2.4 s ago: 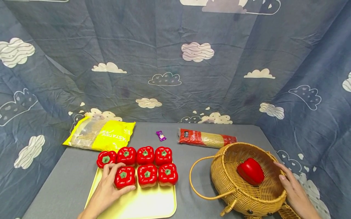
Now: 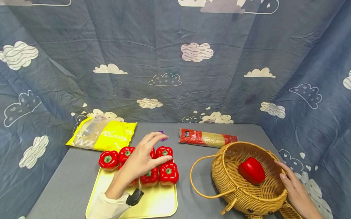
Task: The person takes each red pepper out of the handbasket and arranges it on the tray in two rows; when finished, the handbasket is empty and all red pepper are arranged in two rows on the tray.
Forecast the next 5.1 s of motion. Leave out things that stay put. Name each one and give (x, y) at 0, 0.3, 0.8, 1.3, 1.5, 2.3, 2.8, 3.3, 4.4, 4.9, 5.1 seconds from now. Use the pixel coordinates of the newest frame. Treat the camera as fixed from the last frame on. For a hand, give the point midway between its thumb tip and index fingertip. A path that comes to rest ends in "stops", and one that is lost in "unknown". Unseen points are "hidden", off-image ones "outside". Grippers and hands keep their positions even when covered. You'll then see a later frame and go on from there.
left hand: (175, 147) (191, 142) (223, 143) (250, 151) (255, 156) (260, 163) (258, 163) (263, 161) (258, 166) stops

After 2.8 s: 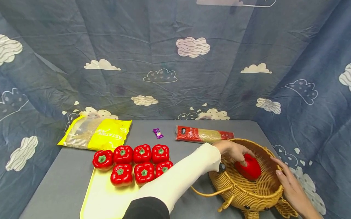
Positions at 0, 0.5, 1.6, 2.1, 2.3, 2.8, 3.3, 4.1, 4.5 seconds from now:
red bell pepper: (248, 167) (248, 168) (248, 167) (248, 168) (247, 167) (250, 164) (256, 161) (188, 162) (136, 166)
left hand: (255, 160) (259, 158) (254, 163) (256, 165) (255, 164) (259, 161) (263, 159) (196, 161) (144, 163)

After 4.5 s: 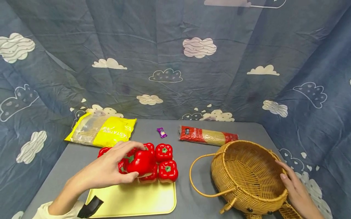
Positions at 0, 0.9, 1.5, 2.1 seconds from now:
red bell pepper: (140, 163) (105, 166) (92, 166) (101, 172)
left hand: (148, 161) (116, 162) (105, 163) (114, 170)

